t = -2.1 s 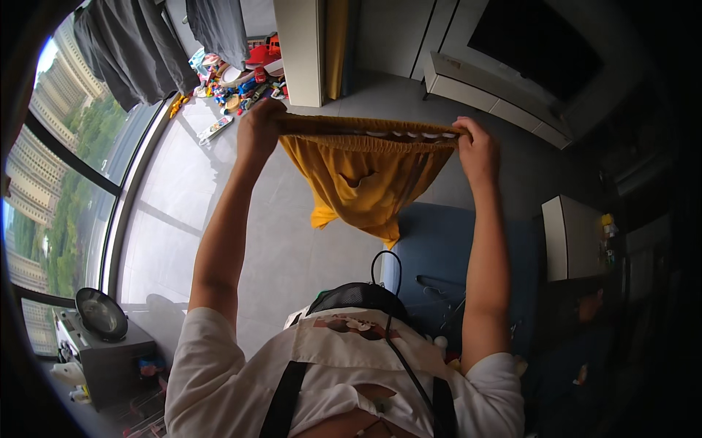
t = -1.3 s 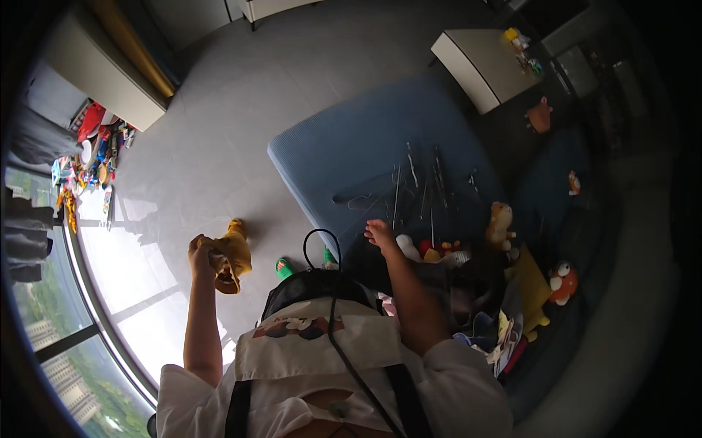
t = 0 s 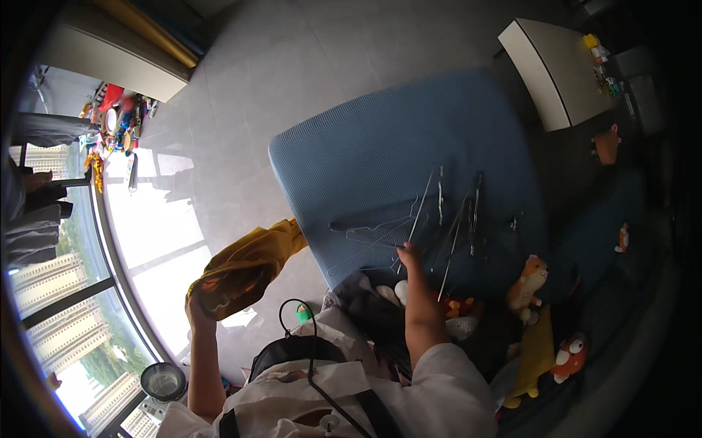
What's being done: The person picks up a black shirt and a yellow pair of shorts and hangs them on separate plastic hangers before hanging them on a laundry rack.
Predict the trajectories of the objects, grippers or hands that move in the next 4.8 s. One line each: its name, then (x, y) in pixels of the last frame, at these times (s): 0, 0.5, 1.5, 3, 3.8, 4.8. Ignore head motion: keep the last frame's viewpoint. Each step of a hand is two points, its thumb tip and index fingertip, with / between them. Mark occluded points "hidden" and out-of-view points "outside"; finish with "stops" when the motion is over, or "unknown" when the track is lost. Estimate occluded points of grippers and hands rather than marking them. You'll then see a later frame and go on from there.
yellow shorts: (244, 272) (239, 277) (229, 282) (237, 274) (239, 277) (239, 282)
tangled bunch of metal and wire hangers: (397, 224) (405, 242) (386, 227) (404, 246) (411, 245) (377, 229)
left hand: (197, 286)/(200, 280) (189, 290)/(193, 281) (183, 296)/(187, 288) (192, 283)/(193, 276) (194, 287)/(195, 280) (190, 296)/(192, 288)
right hand: (395, 249)/(404, 244) (408, 244)/(411, 239) (399, 229)/(399, 230) (403, 263)/(413, 259) (423, 257)/(422, 254) (390, 237)/(390, 234)

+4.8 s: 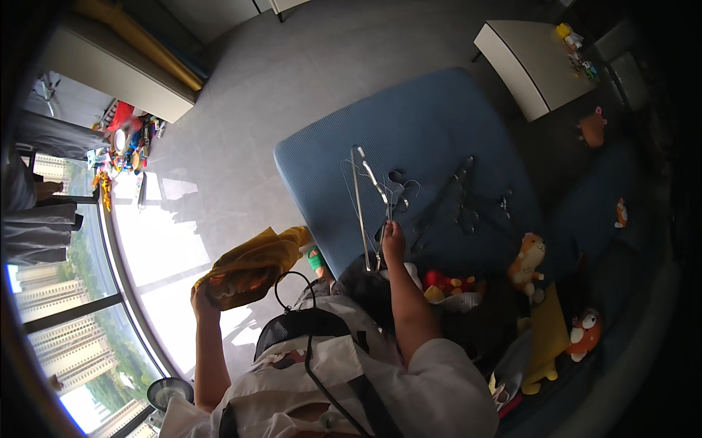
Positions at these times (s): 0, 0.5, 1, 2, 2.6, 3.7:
yellow shorts: (250, 269) (252, 276) (255, 272) (224, 271) (144, 305) (102, 352)
silver metal hanger: hidden (407, 188) (407, 188) (352, 155) (125, 236) (79, 319)
tangled bunch of metal and wire hangers: (374, 206) (350, 190) (337, 191) (337, 191) (337, 191) hidden
left hand: (204, 282)/(205, 276) (203, 299)/(203, 293) (206, 300)/(206, 295) (187, 284)/(181, 277) (120, 298)/(121, 295) (92, 349)/(88, 351)
right hand: (389, 222)/(389, 222) (362, 205)/(363, 211) (400, 213)/(402, 211) (359, 145)/(357, 141) (113, 220)/(120, 238) (83, 296)/(84, 303)

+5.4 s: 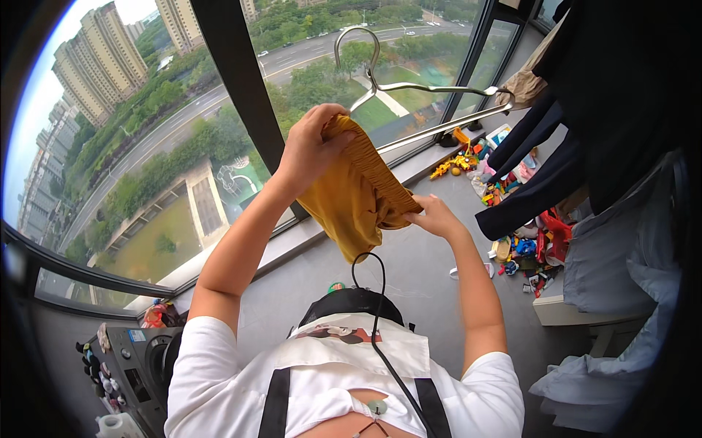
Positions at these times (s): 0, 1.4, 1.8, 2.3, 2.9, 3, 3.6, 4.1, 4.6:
yellow shorts: (353, 192) (430, 148) (437, 130) (417, 123) (417, 124) (412, 131) (416, 140) (421, 140) (420, 155)
silver metal hanger: (400, 109) (460, 85) (423, 61) (412, 56) (410, 55) (409, 59) (412, 82) (424, 88) (453, 108)
left hand: (348, 134)/(345, 114) (424, 91)/(426, 80) (395, 72)/(394, 65) (381, 66)/(381, 55) (378, 67)/(376, 55) (376, 66)/(374, 55) (372, 82)/(375, 73) (388, 93)/(388, 81) (412, 108)/(420, 93)
right hand: (407, 217)/(405, 203) (525, 105)/(519, 105) (549, 119)/(542, 112) (524, 121)/(517, 124) (509, 124)/(509, 128) (504, 139)/(504, 141) (499, 144)/(503, 123) (513, 152)/(514, 131) (502, 143)/(501, 128)

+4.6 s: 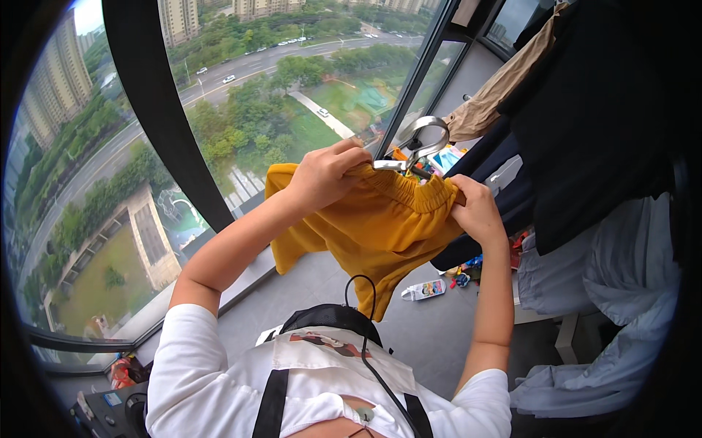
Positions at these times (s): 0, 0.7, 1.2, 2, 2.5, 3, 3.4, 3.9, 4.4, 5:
yellow shorts: (367, 224) (378, 225) (389, 240) (388, 214) (369, 210) (426, 187) (480, 196) (537, 166) (576, 158) (622, 128)
silver metal hanger: (404, 168) (452, 183) (459, 205) (457, 185) (442, 174) (525, 138) (560, 129) (629, 94) hidden hidden
left hand: (357, 172)/(367, 157) (306, 167)/(327, 179) (363, 236)/(377, 226) (336, 175)/(349, 154) (357, 159)/(360, 149) (412, 89)/(419, 83) (440, 64)/(442, 33) (522, 18)/(518, 16) outside unknown
right hand: (455, 199)/(455, 183) (492, 200)/(498, 189) (494, 198)/(501, 189) (495, 210)/(498, 197) (466, 205)/(471, 191) (539, 195)/(543, 178) (597, 197)/(604, 180) (656, 176)/(661, 167) unknown

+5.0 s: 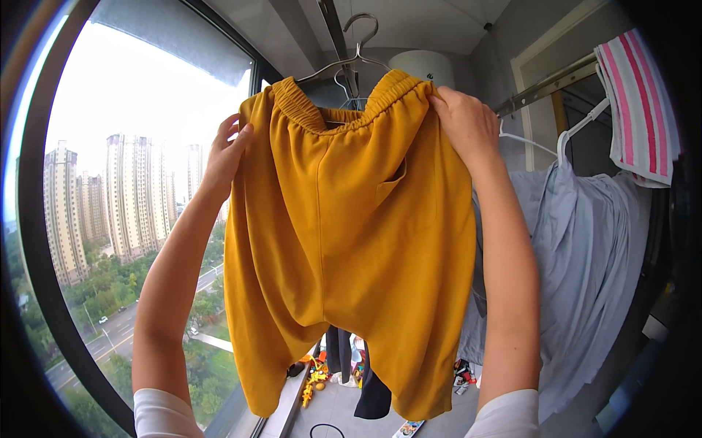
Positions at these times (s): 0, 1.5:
yellow shorts: (349, 241) (309, 251)
left hand: (248, 127)/(240, 118) (227, 209)/(208, 185)
right hand: (436, 99)/(448, 105) (418, 99)/(435, 84)

